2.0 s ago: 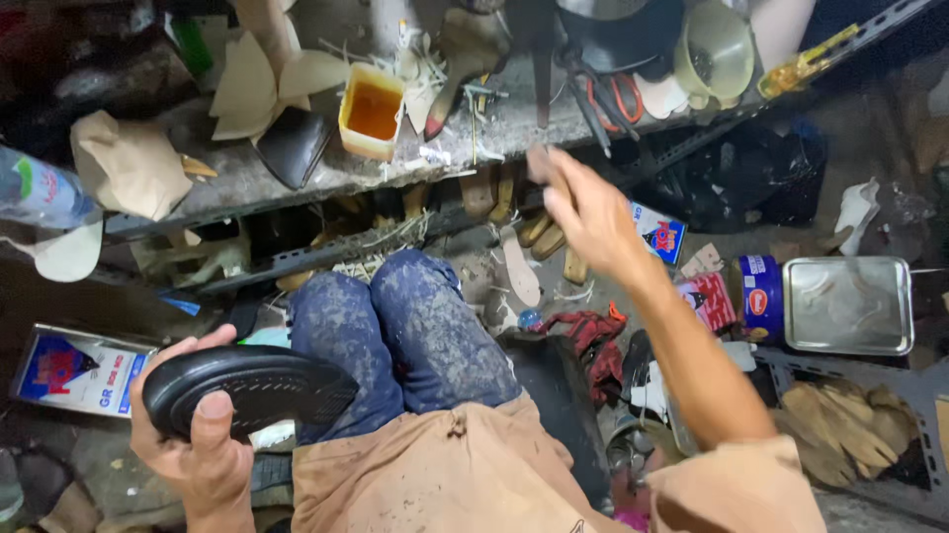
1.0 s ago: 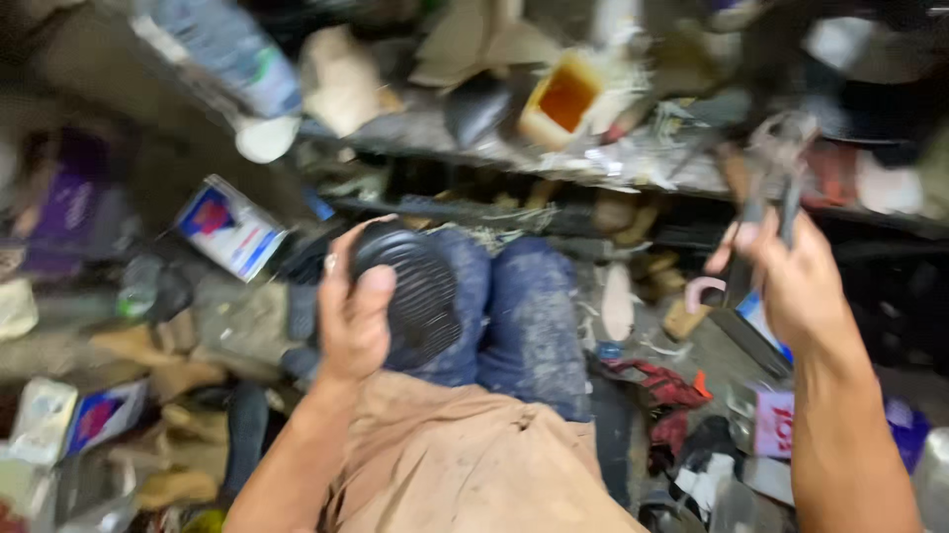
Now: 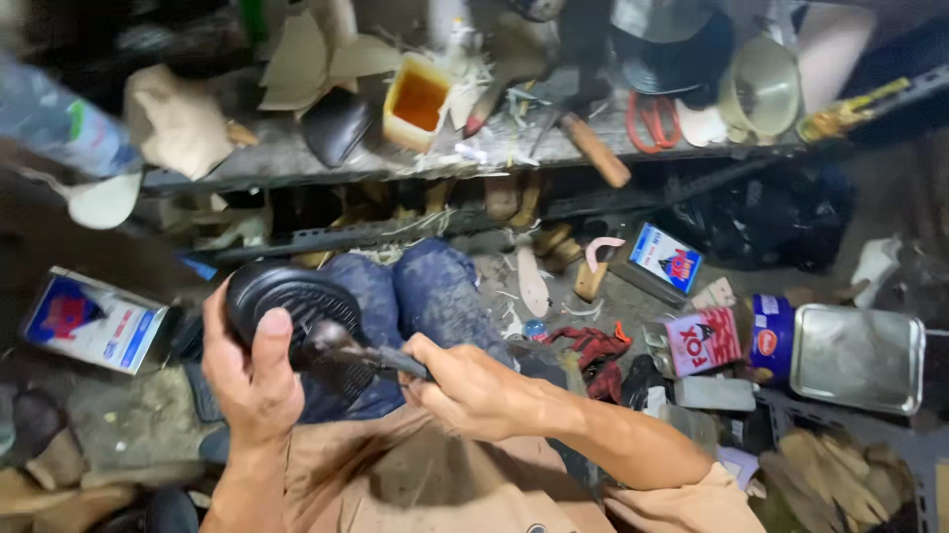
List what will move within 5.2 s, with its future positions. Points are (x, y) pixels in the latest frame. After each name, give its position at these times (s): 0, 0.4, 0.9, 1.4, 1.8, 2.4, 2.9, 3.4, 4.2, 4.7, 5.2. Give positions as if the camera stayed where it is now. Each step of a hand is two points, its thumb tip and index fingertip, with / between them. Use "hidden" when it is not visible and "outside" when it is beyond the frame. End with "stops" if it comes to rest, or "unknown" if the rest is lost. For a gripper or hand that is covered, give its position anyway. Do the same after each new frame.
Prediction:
black shoe on a wooden last: (289, 296) (332, 313) (380, 333) (424, 351) (373, 346) (435, 329) (393, 414) (338, 429) (376, 335) stops
black rubber sole: (301, 326) (252, 354) (323, 357) (396, 370) (311, 399) outside outside stops
metal pincers with dark handles: (371, 355) (614, 166) (654, 110) hidden hidden hidden (636, 143) stops
wooden-handled cobbler's hammer: (586, 141) (586, 141) (586, 141) (586, 141) (586, 141) (586, 141) (586, 141) (586, 141) (578, 120) (548, 320) (523, 315)
left hand: (271, 322)/(247, 287) (164, 322)/(190, 313) (254, 315)/(267, 294) (310, 307)/(328, 262) (330, 418)/(326, 382) outside (217, 525)/(177, 438) (400, 460)/(361, 404) (464, 334)/(435, 297) (458, 323)/(437, 299) (464, 318)/(438, 301)
right hand: (423, 391)/(416, 391) (639, 220)/(648, 209) (671, 154)/(681, 144) (469, 360)/(420, 395) (413, 377)/(401, 350) (471, 355)/(472, 333) (436, 427)/(409, 421) (438, 381)/(417, 353) (564, 136)/(575, 115) (518, 331)/(529, 345) (495, 325)/(495, 319)

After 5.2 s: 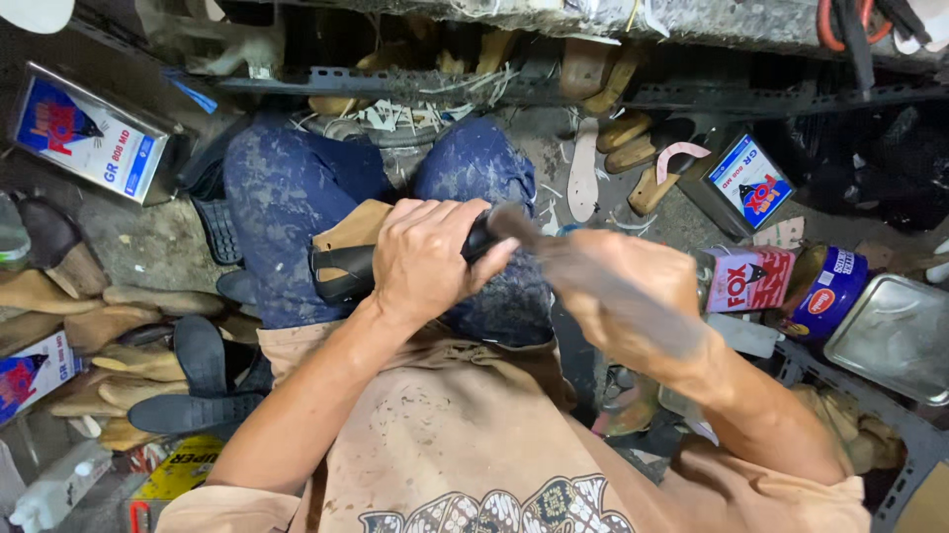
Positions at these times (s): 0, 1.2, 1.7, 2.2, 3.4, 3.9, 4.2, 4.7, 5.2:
black shoe on a wooden last: (400, 249) (456, 285) (451, 307) (423, 299) (399, 292) (404, 311) (429, 321) (372, 321) (350, 326)
wooden-handled cobbler's hammer: (608, 281) (666, 232) (648, 414) (642, 360) (640, 293) (752, 39) outside (764, 66) (764, 66)
left hand: (518, 249)/(488, 216) (512, 334)/(491, 264) (489, 356)/(487, 291) (467, 347)/(457, 280) (405, 350)/(406, 278) (405, 295)/(389, 258) (455, 343)/(433, 284) (226, 306)/(257, 269) (224, 301)/(289, 271)
right hand: (562, 280)/(562, 268) (617, 235)/(613, 307) (587, 391)/(624, 402) (579, 357)/(575, 343) (585, 314)/(556, 319) (736, 66)/(744, 43) (726, 20)/outside (497, 319)/(441, 332) (439, 347)/(414, 312)

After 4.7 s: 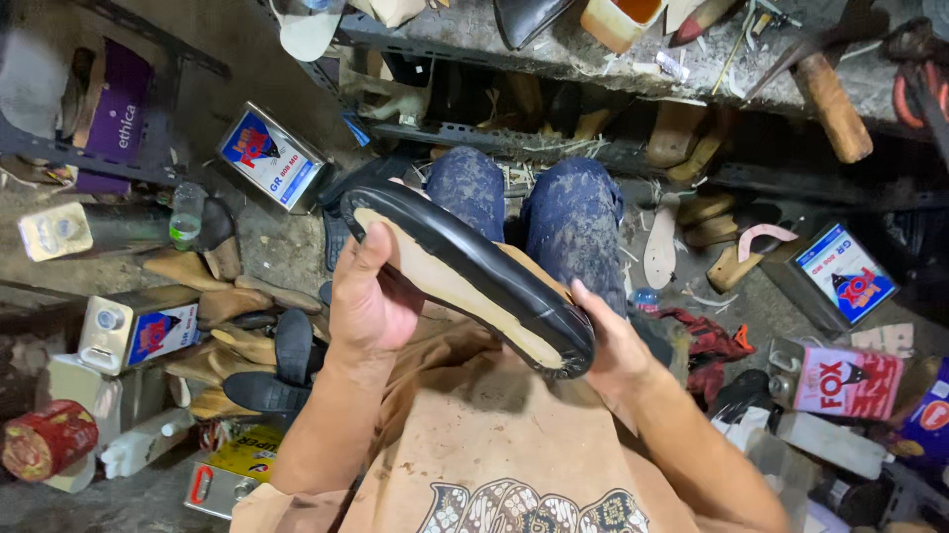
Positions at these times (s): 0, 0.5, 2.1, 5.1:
black shoe on a wooden last: (472, 278) (451, 286) outside hidden
black rubber sole: (353, 300) (353, 300) (353, 300) (223, 242)
left hand: (377, 236)/(402, 217) (365, 248)/(410, 242) (383, 282)/(402, 231) (201, 259)/(247, 197)
right hand: (573, 302)/(521, 311) (523, 308)/(504, 284) outside (836, 130)/(843, 114)

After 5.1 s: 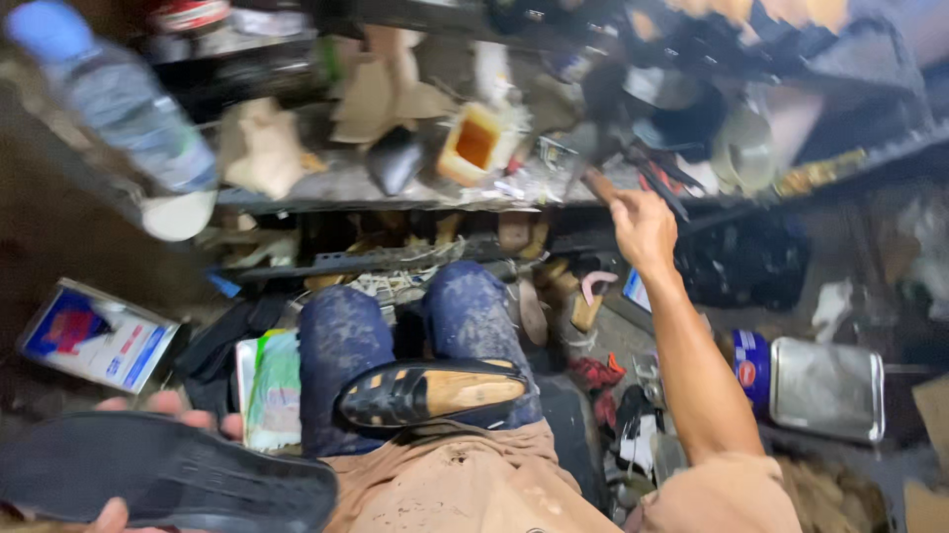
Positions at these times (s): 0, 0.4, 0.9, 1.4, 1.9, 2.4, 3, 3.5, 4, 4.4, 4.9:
wooden-handled cobbler's hammer: (601, 185) (604, 183) (554, 165) (542, 185) stops
black rubber sole: (163, 474) (433, 387) (481, 345) (455, 363) (481, 418) (512, 462) (511, 488) (499, 499) (454, 474) outside (385, 467)
flat steel knife: hidden (611, 132) (611, 132) (595, 114) (591, 235) (502, 387) (504, 393) (495, 392) (519, 371) (539, 301) (498, 365)
left hand: (124, 507)/(146, 410) (335, 368)/(407, 321) (400, 318)/(446, 283) (373, 334)/(429, 286) (402, 365)/(455, 317) (434, 412)/(471, 349) (435, 424)/(482, 362) (425, 430)/(473, 369) (353, 445)/(377, 356) outside/(263, 450) (329, 465)/(332, 366)
right hand: (616, 211)/(615, 200) (606, 204)/(618, 180) (544, 193)/(540, 176) (586, 127)/(607, 111) (593, 240)/(592, 252) (525, 401)/(518, 398) (523, 407)/(522, 392) (518, 400)/(519, 386) (545, 395)/(513, 345) (542, 334)/(525, 304) (513, 399)/(503, 348)

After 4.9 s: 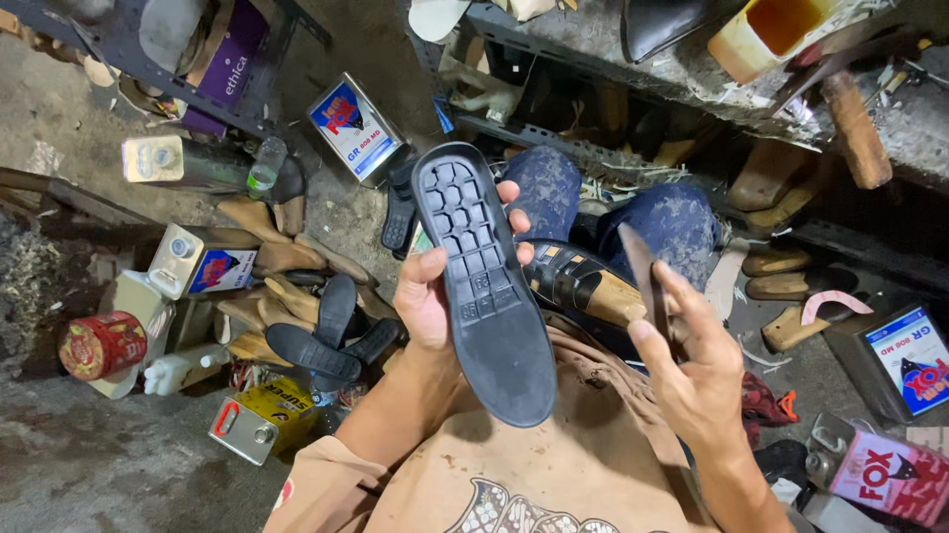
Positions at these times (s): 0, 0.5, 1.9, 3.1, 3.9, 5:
black woven shoe on a wooden last: (593, 292) (593, 292) (593, 292) (593, 292) (594, 261) (454, 191)
black rubber sole: (482, 284) (498, 308) (534, 342) (475, 268) (473, 227) (489, 225)
flat steel knife: (647, 281) (623, 290) (643, 282) outside hidden hidden
left hand: (442, 260)/(486, 187) (449, 274)/(516, 217) (503, 290)/(524, 219) (451, 275)/(468, 202) (424, 201)/(452, 141) (518, 275)/(491, 165)
right hand: (641, 331)/(662, 274) (624, 338)/(641, 284) (601, 308)/(626, 276) outside (632, 345)/(658, 269) (542, 344)/(581, 271)

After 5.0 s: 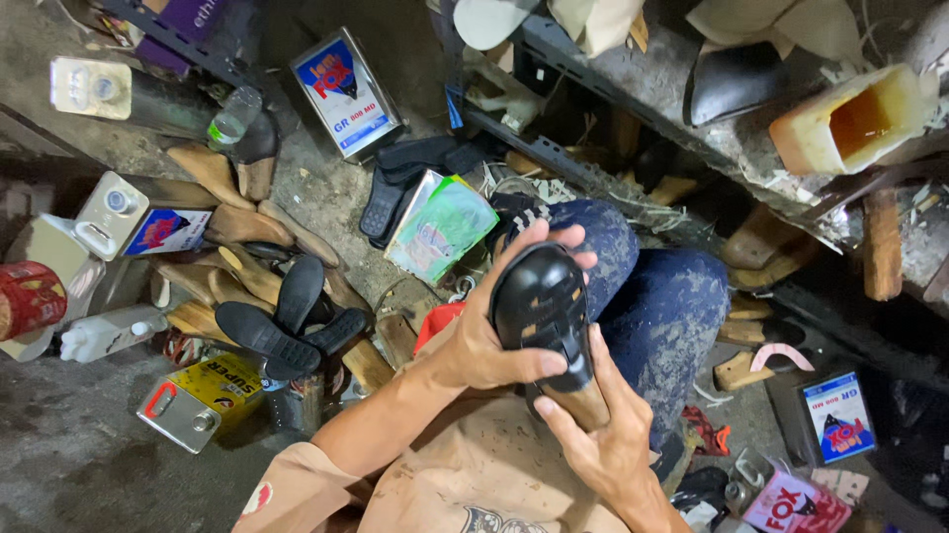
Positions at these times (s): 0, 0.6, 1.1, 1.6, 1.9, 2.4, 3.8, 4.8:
black woven shoe on a wooden last: (552, 333) (561, 353) (588, 400) (640, 406) (614, 328) (591, 299) (621, 312) (610, 310)
black rubber sole: (534, 303) (546, 345) (574, 403) (615, 402) (584, 311) (577, 287) (607, 298) (600, 297)
left hand: (560, 369)/(545, 234) (562, 372)/(562, 248) (587, 437)/(595, 316) (658, 477)/(681, 354) (587, 363)/(691, 323) (587, 328)/(693, 298) (656, 305)/(706, 285) (654, 301)/(700, 279)
right hand: (546, 405)/(601, 339) (587, 485)/(616, 344) (588, 513)/(626, 376) (627, 530)/(643, 381) (850, 392)/(868, 359) outside (702, 328)/(706, 322) (715, 313)/(740, 299)

